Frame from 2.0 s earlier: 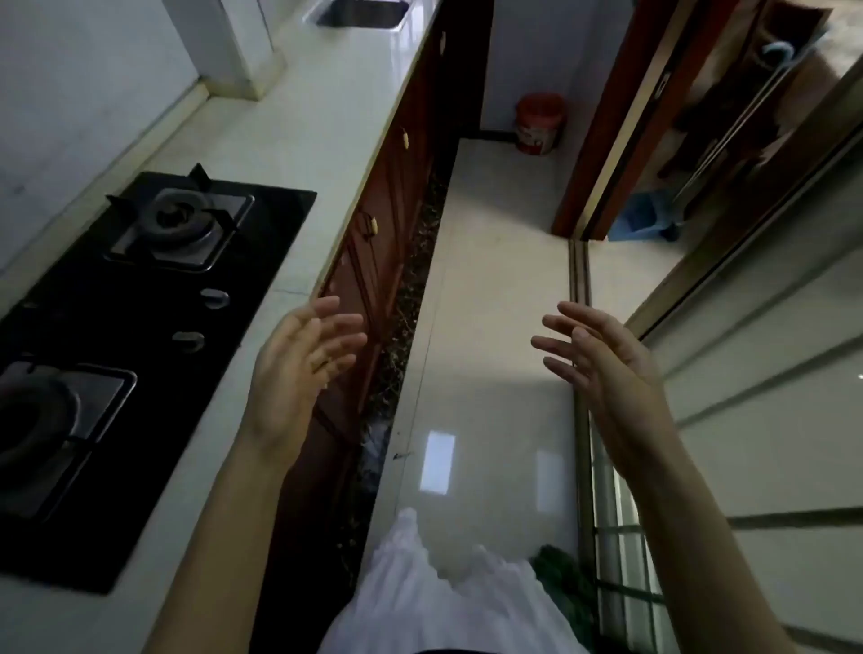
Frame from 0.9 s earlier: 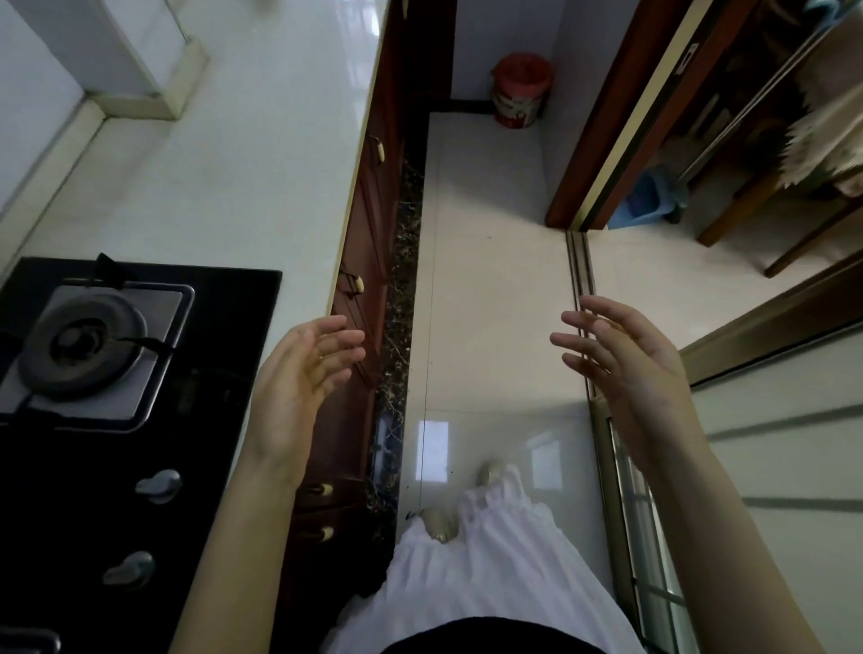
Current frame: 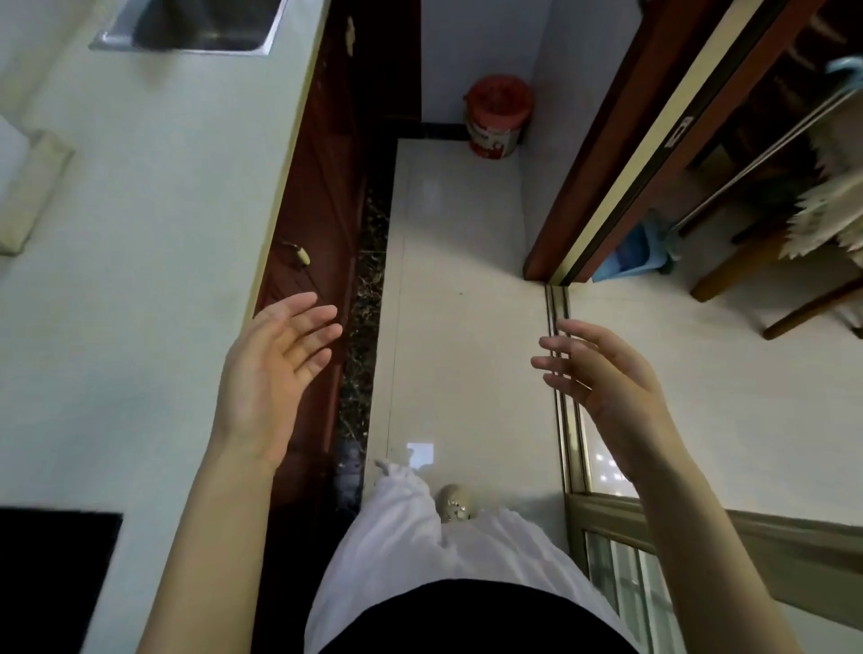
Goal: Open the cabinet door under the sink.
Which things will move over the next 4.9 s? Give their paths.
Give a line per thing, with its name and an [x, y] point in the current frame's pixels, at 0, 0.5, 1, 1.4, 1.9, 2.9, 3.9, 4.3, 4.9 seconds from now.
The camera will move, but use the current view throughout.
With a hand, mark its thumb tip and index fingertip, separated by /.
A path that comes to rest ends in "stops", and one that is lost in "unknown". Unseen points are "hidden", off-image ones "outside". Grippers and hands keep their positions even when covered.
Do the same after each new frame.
left hand: [286, 308]/[318, 294] [304, 108]/[329, 101] [326, 5]/[345, 3] outside outside outside [358, 34]/[346, 34] [359, 37]/[348, 37] [381, 32]/[367, 32]
right hand: [570, 340]/[552, 321] [505, 142]/[487, 136] [501, 41]/[486, 19] outside outside outside [367, 19]/[360, 19] [354, 25]/[346, 25] [367, 19]/[364, 22]

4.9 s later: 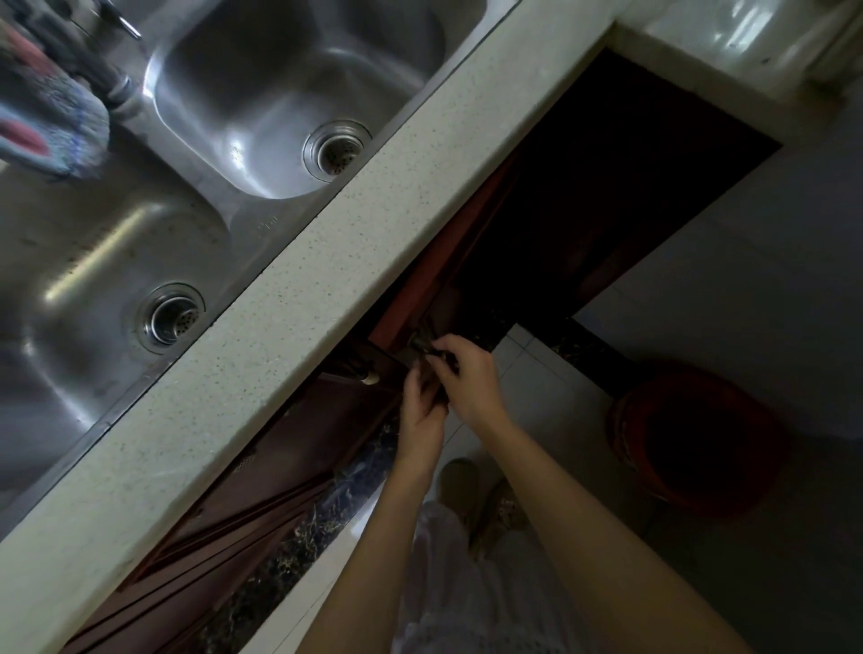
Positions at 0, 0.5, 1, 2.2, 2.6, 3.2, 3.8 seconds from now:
red-brown wooden cabinet door: [458, 276] [476, 271] [484, 263] [560, 268] [579, 264] [609, 256] [610, 241]
left hand: [441, 401]/[427, 361] [431, 412]/[406, 358] [449, 424]/[434, 369] [587, 447]/[587, 405] unknown
right hand: [432, 354]/[427, 348] [463, 369]/[458, 359] [471, 376]/[488, 331] [599, 411]/[614, 381] [695, 401]/[703, 374] [800, 360]/[803, 332] [826, 347]/[856, 301]

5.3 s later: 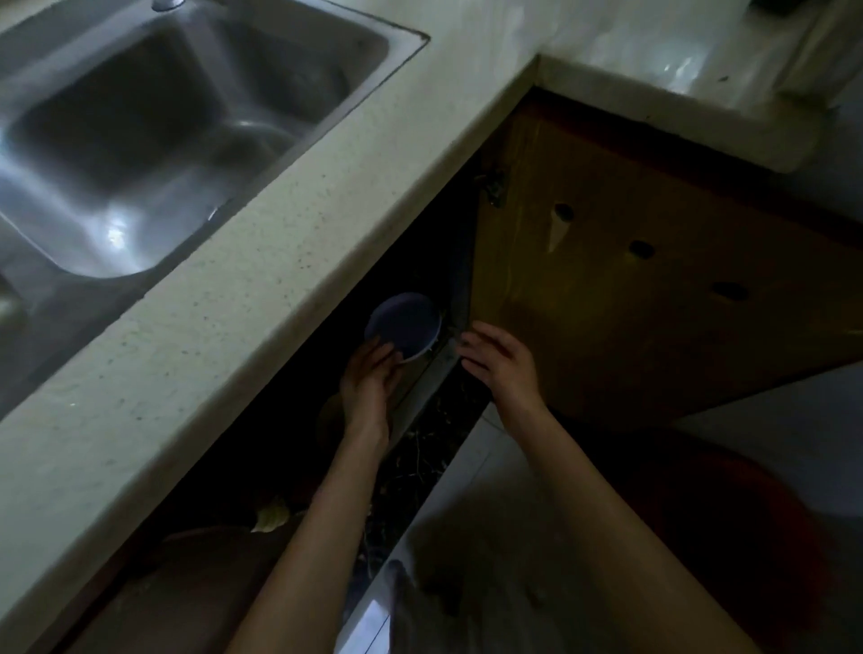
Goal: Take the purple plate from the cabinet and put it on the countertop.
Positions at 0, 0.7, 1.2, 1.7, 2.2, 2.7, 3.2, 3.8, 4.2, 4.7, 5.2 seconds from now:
purple plate: [403, 326] [403, 326] [404, 336] [405, 332] [426, 350] [469, 418] [604, 430] hidden hidden hidden hidden
left hand: [383, 366]/[378, 343] [403, 366]/[406, 359] unknown
right hand: [473, 342]/[471, 325] [448, 350]/[448, 344] [440, 348]/[437, 341] [445, 353]/[439, 346] [464, 368]/[465, 360] [534, 456]/[533, 438] [861, 583]/[800, 507] unknown

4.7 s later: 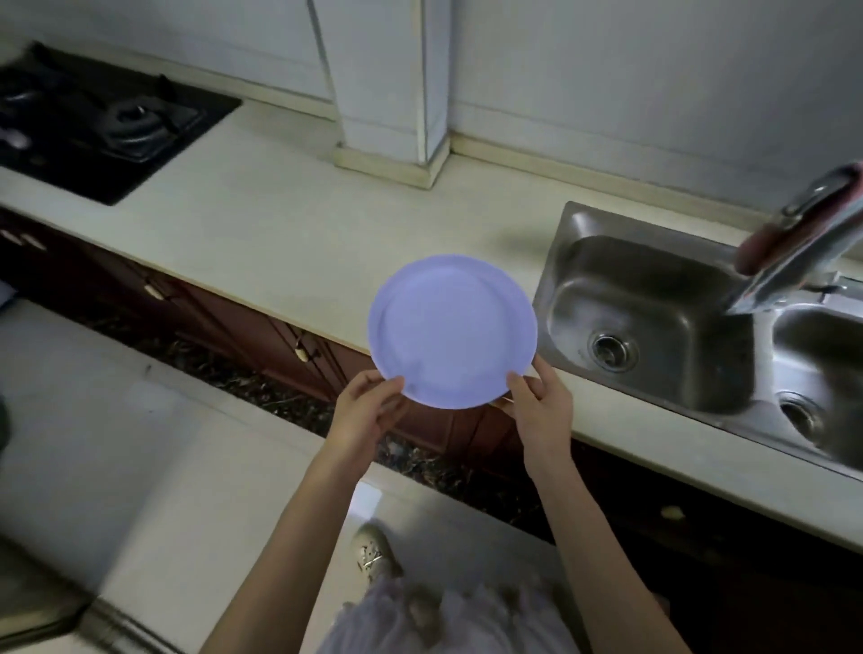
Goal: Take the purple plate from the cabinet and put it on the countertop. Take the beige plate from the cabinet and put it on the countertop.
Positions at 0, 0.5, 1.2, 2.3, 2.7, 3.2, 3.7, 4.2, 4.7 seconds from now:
purple plate: [452, 330] [272, 239] [220, 142] [247, 124] [254, 125] stops
left hand: [404, 375]/[398, 382] [228, 278]/[223, 285] [184, 169]/[185, 172] [220, 144]/[208, 136] [225, 141]/[218, 137] [209, 128]/[211, 128] [130, 41]/[131, 28] [142, 75]/[140, 60] [252, 179]/[255, 167]
right hand: [506, 372]/[524, 347] [321, 265]/[341, 251] [263, 161]/[277, 151] [261, 143]/[276, 142] [266, 143]/[285, 140] [267, 136]/[283, 141] [229, 72]/[229, 57] [230, 137]/[229, 119] [296, 312]/[297, 284]

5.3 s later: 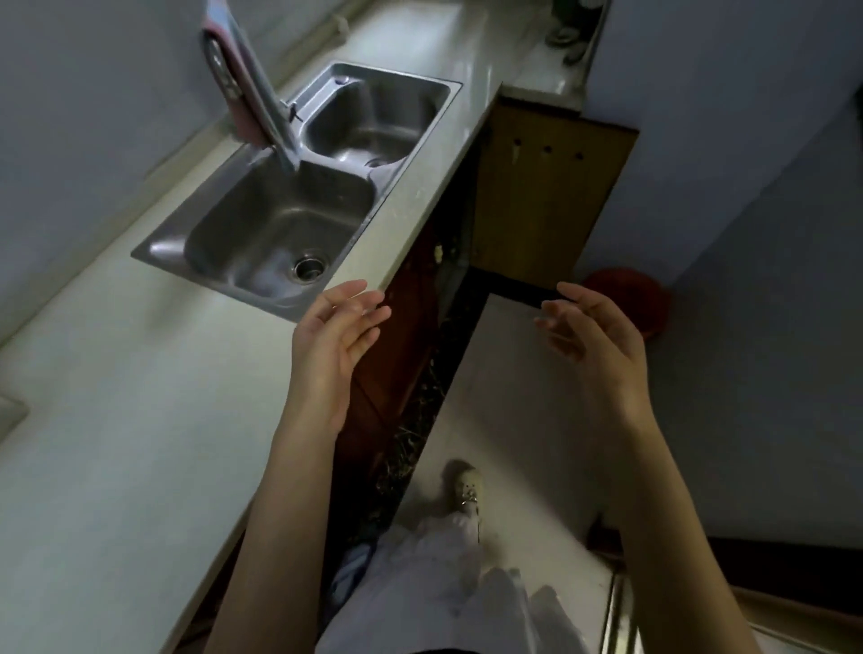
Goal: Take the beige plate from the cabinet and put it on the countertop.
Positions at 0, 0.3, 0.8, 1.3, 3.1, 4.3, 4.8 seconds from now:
beige plate: hidden hidden hidden hidden [418, 309] [449, 272] [490, 235]
left hand: [360, 302]/[368, 285] [455, 220]/[467, 200] [513, 165]/[525, 145] [482, 155]/[490, 139] unknown
right hand: [564, 304]/[558, 285] [620, 233]/[612, 211] [640, 149]/[633, 132] [579, 118]/[570, 106] [443, 302]/[439, 301] [473, 275]/[470, 274] [520, 247]/[517, 246]

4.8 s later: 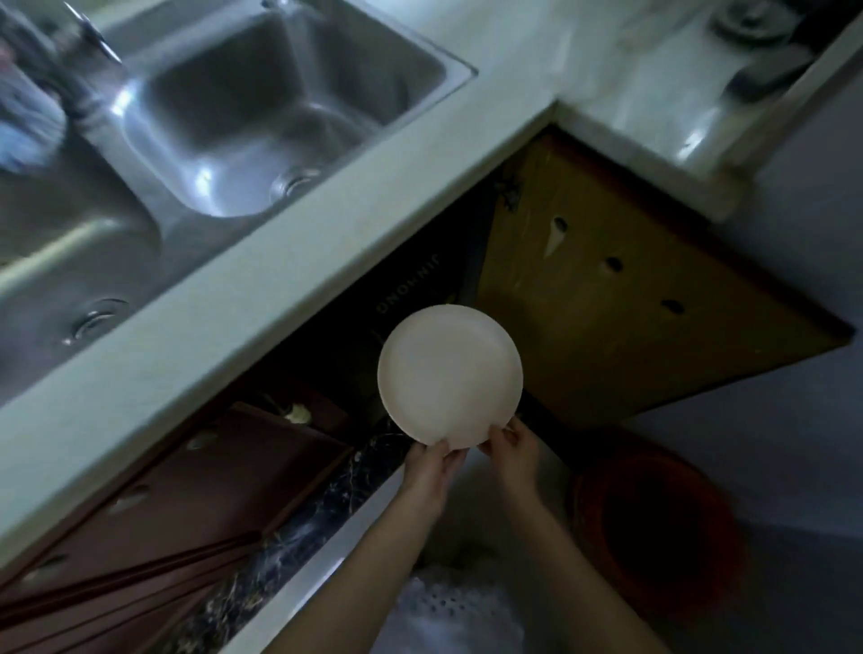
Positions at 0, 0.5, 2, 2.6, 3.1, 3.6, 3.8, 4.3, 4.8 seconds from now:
beige plate: [450, 376] [483, 366] hidden hidden hidden hidden hidden hidden hidden
right hand: [490, 426]/[491, 413] [566, 457]/[551, 447] outside unknown

